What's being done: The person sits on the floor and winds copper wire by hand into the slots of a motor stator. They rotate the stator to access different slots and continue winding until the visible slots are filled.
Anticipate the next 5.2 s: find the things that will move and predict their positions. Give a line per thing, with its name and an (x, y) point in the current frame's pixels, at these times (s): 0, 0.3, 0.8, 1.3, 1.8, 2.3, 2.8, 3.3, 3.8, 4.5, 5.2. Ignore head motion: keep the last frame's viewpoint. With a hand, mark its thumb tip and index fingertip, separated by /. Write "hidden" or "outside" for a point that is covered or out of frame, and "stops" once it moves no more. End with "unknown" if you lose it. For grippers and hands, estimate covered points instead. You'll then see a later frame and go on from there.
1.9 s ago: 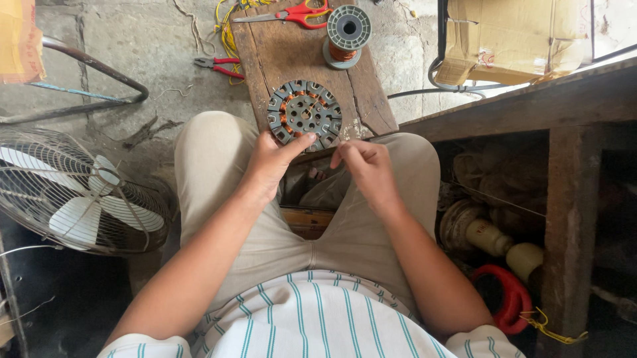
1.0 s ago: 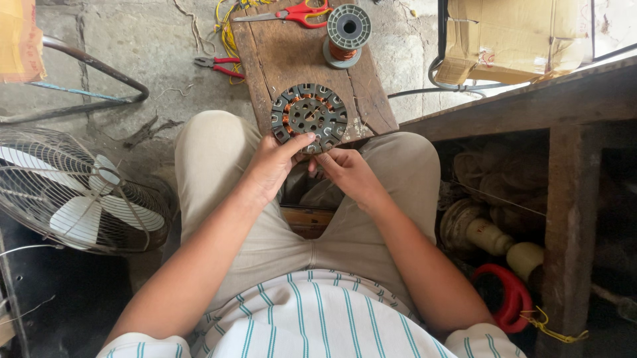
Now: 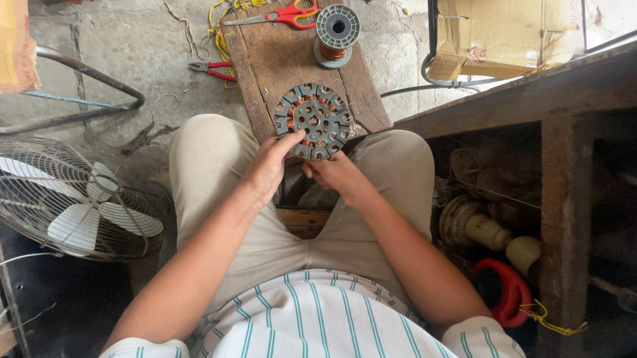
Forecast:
round metal motor stator with copper windings: (313, 120) (315, 120) (309, 119) (304, 118) (296, 114) (310, 121) (307, 118) (309, 119) (302, 119) (306, 121) (299, 117)
left hand: (300, 131)/(312, 136) (301, 132)/(312, 135) (303, 135)/(311, 137) (303, 137)/(309, 129) (302, 137)/(300, 127) (307, 140)/(310, 140) (307, 138)/(310, 136) (310, 141)/(315, 142) (307, 142)/(307, 132) (307, 142)/(308, 141) (305, 139)/(304, 136)
right hand: (306, 160)/(311, 174) (299, 158)/(314, 182) (323, 154)/(319, 174) (343, 134)/(328, 152) (318, 159)/(319, 181) (305, 156)/(300, 166) (305, 174)/(302, 181) (327, 147)/(318, 160) (327, 149)/(323, 167) (312, 155)/(303, 168) (304, 172)/(295, 177)

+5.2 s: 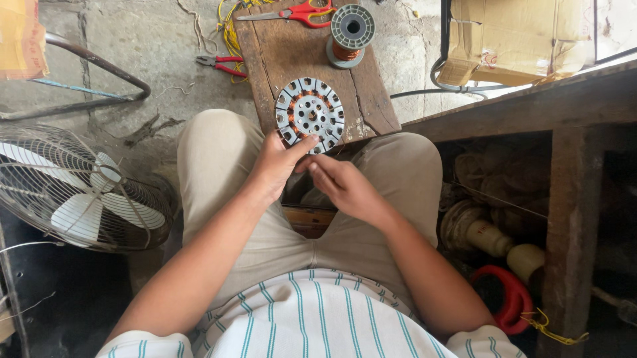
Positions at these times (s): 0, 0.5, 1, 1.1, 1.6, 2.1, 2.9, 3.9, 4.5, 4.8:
round metal motor stator with copper windings: (310, 115) (314, 114) (308, 113) (305, 112) (323, 124) (313, 116) (318, 116) (305, 113) (322, 121) (322, 119)
right hand: (313, 170)/(303, 175) (346, 134)/(327, 144) (333, 161)/(325, 178) (329, 161)/(322, 177) (320, 163)/(314, 173) (311, 173)/(305, 181) (344, 135)/(328, 146) (330, 151)/(327, 167) (315, 157)/(311, 166) (309, 158)/(302, 180)

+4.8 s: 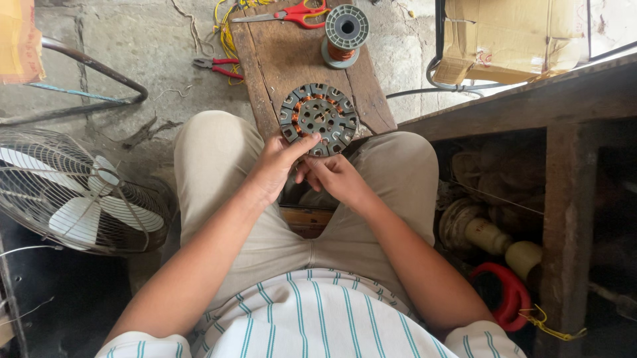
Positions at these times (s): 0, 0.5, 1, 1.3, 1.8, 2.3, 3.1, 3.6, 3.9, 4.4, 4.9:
round metal motor stator with copper windings: (318, 119) (306, 110) (308, 112) (306, 111) (307, 113) (310, 114) stops
left hand: (315, 137)/(316, 140) (311, 133)/(313, 128) (305, 128)/(312, 129) (301, 128)/(310, 126) (304, 128)/(311, 129) (306, 128)/(310, 133) (301, 126)/(310, 131) (302, 126)/(311, 129) (302, 128)/(310, 129) (301, 127)/(314, 132) (301, 129)/(309, 127)
right hand: (306, 158)/(300, 180) (322, 158)/(307, 163) (303, 177)/(292, 173) (301, 182)/(290, 174) (311, 167)/(298, 158) (300, 181)/(290, 174) (299, 181)/(290, 174) (300, 184)/(298, 180) (308, 177)/(303, 171) (299, 180)/(302, 178) (305, 174)/(296, 161)

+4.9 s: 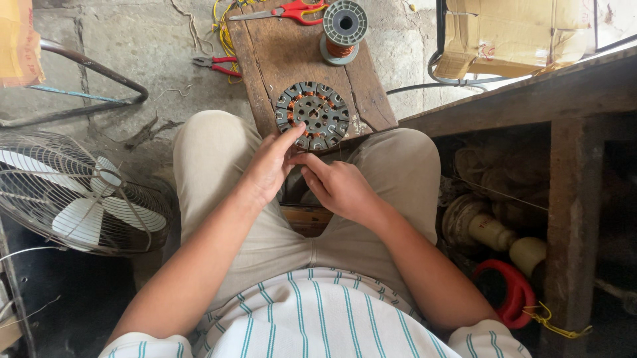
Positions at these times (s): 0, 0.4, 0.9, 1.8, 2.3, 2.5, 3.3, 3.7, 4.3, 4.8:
round metal motor stator with copper windings: (312, 116) (311, 115) (311, 114) (319, 118) (304, 110) (290, 106) (189, 84) (184, 96) (274, 114) (281, 94)
left hand: (299, 128)/(308, 126) (301, 128)/(308, 130) (302, 129)/(311, 131) (313, 140)/(317, 132) (310, 140)/(308, 125) (299, 132)/(294, 117) (208, 116)/(186, 94) (209, 125)/(184, 98) (284, 144)/(277, 128) (290, 124)/(285, 108)
right hand: (304, 174)/(294, 161) (315, 163)/(303, 160) (324, 157)/(313, 153) (349, 137)/(334, 148) (333, 146)/(321, 153) (328, 145)/(329, 132) (514, 102)/(484, 136) (438, 119)/(445, 133) (304, 148)/(308, 141) (312, 146)/(309, 155)

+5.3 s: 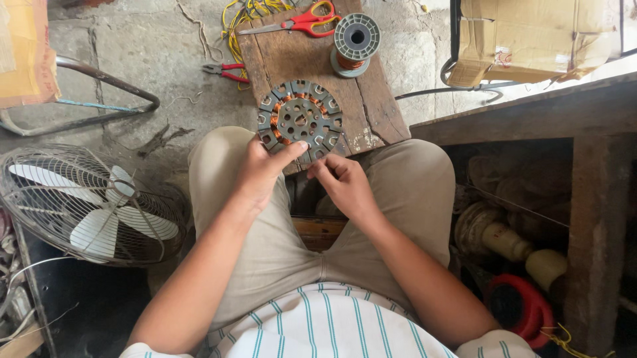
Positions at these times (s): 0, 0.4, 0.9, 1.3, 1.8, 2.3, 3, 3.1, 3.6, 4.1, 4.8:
round metal motor stator with copper windings: (300, 120) (316, 125) (307, 121) (307, 122) (311, 122) (296, 120) (304, 125) (310, 128) (318, 126) (306, 118) (299, 120)
left hand: (302, 147)/(299, 130) (304, 147)/(312, 142) (301, 146)/(306, 136) (304, 147)/(307, 136) (304, 148)/(308, 136) (302, 151)/(295, 128) (306, 153)/(304, 140) (308, 157)/(309, 139) (306, 155)/(312, 139) (303, 150)/(303, 137) (302, 151)/(296, 127)
right hand: (315, 164)/(312, 175) (310, 161)/(317, 179) (307, 173)/(296, 175) (312, 171)/(302, 177) (340, 144)/(324, 156) (333, 147)/(321, 159) (311, 164)/(301, 174) (306, 166)/(309, 178) (299, 168)/(312, 191) (313, 168)/(301, 171) (333, 150)/(316, 159)

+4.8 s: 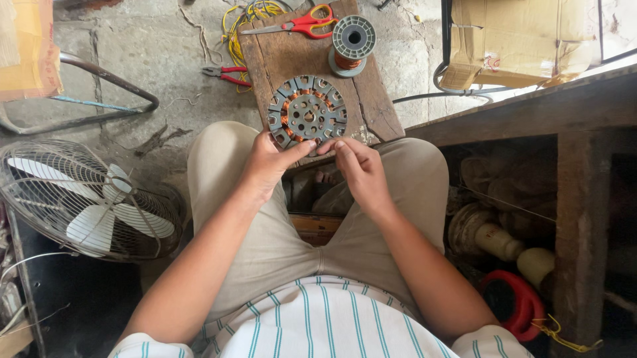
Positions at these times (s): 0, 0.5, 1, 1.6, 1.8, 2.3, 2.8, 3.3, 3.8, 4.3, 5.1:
round metal motor stator with copper windings: (308, 113) (301, 111) (325, 125) (324, 122) (321, 121) (322, 118) (309, 116) (301, 113) (328, 127) (319, 116) (320, 119)
left hand: (310, 144)/(304, 121) (304, 140)/(299, 118) (322, 155)/(322, 148) (314, 144)/(315, 141) (312, 141)/(316, 135) (312, 141)/(314, 130) (311, 141)/(309, 124) (303, 137)/(301, 122) (317, 145)/(324, 145) (316, 144)/(314, 137) (321, 147)/(321, 131)
right hand: (340, 144)/(323, 152) (322, 161)/(314, 177) (317, 168)/(313, 177) (305, 169)/(298, 189) (314, 167)/(309, 190) (350, 137)/(326, 151) (346, 139)/(331, 165) (324, 153)/(320, 183) (315, 158)/(313, 179) (308, 163)/(300, 179) (346, 139)/(331, 154)

